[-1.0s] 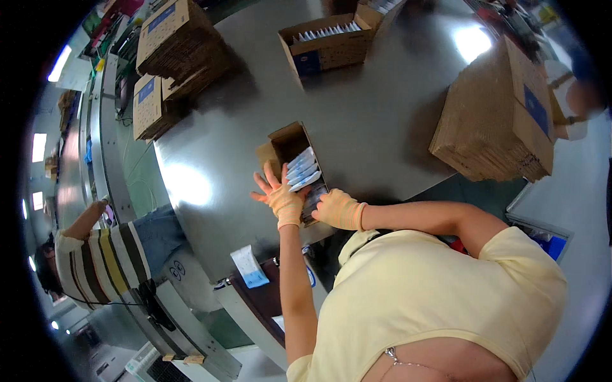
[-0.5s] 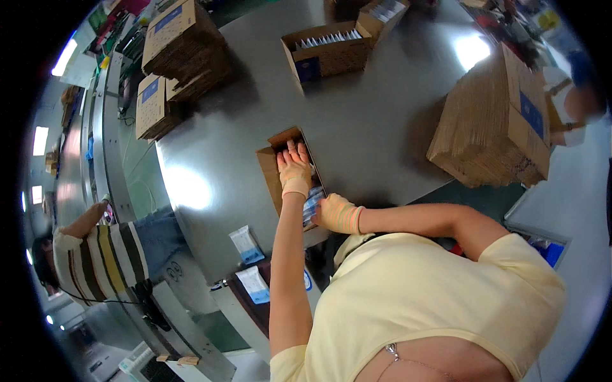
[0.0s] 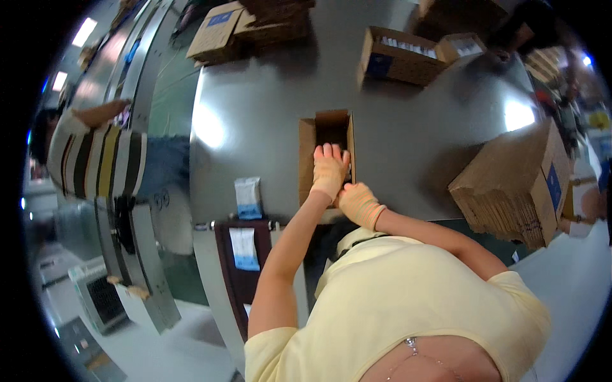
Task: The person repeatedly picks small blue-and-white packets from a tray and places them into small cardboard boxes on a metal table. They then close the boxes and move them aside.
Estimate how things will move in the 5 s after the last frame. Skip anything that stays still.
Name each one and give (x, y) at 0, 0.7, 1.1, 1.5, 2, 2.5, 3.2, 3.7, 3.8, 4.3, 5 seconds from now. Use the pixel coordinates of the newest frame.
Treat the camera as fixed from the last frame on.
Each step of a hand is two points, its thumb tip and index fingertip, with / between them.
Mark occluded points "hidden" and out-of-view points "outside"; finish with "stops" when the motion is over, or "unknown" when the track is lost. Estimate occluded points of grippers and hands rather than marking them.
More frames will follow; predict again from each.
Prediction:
small cardboard box: (327, 158) (332, 162) (333, 162) (333, 161) (330, 162) (332, 149) (555, 125) hidden hidden hidden hidden
small cardboard box with blue label: (549, 181) (549, 181) (549, 181) (549, 181) (549, 181) (549, 181) (549, 181) (550, 184) (551, 170) (393, 102) (351, 161)
bunch of blue-and-white packets: hidden (241, 246) (246, 257) (259, 185) (294, 151) (339, 128) hidden hidden hidden hidden hidden
left hand: (339, 165)/(341, 153) (275, 239)/(268, 229) (242, 259)/(238, 259) (264, 194)/(252, 189) (302, 146)/(290, 129) (317, 158)/(288, 134) (416, 151)/(423, 125) (532, 182)/(532, 148) (526, 165)/(520, 134) (355, 130)/(364, 142) (332, 154)/(324, 157)
right hand: (345, 202)/(341, 200) (352, 205)/(349, 200) (350, 207)/(350, 202) (352, 207)/(349, 204) (345, 212)/(340, 208) (342, 202)/(345, 199) (499, 133)/(513, 129) (544, 207)/(549, 224) (543, 198)/(556, 217) (398, 148)/(428, 130) (372, 181)/(365, 167)

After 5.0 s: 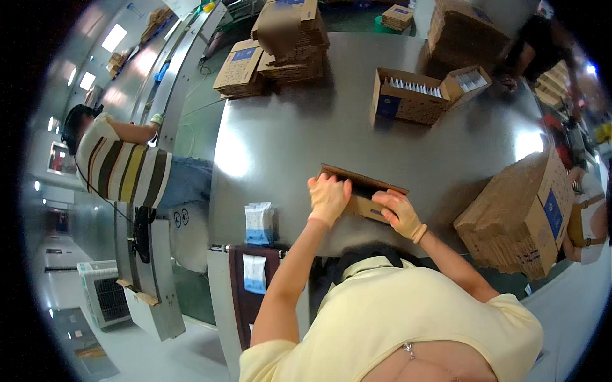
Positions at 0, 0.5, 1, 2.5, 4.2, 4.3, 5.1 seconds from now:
small cardboard box with blue label: (363, 194) (378, 170) (353, 182) (375, 199) (375, 201) (377, 199) (374, 205)
bunch of blue-and-white packets: (259, 223) (259, 223) hidden (319, 214) (380, 223) (382, 221) (374, 226)
bunch of blue-and-white packets: hidden hidden hidden (262, 224) (262, 224) (262, 224) (297, 221)
left hand: (347, 188)/(339, 191) (349, 173)/(357, 174) (337, 183)/(336, 177) (317, 230)/(308, 196) (372, 236)/(381, 219) (374, 237)/(383, 217) (302, 230)/(284, 211)
right hand: (382, 213)/(375, 200) (388, 225)/(386, 210) (350, 230)/(351, 226) (373, 249)/(372, 247) (379, 249)/(375, 246) (381, 250)/(377, 247) (375, 256)/(372, 253)

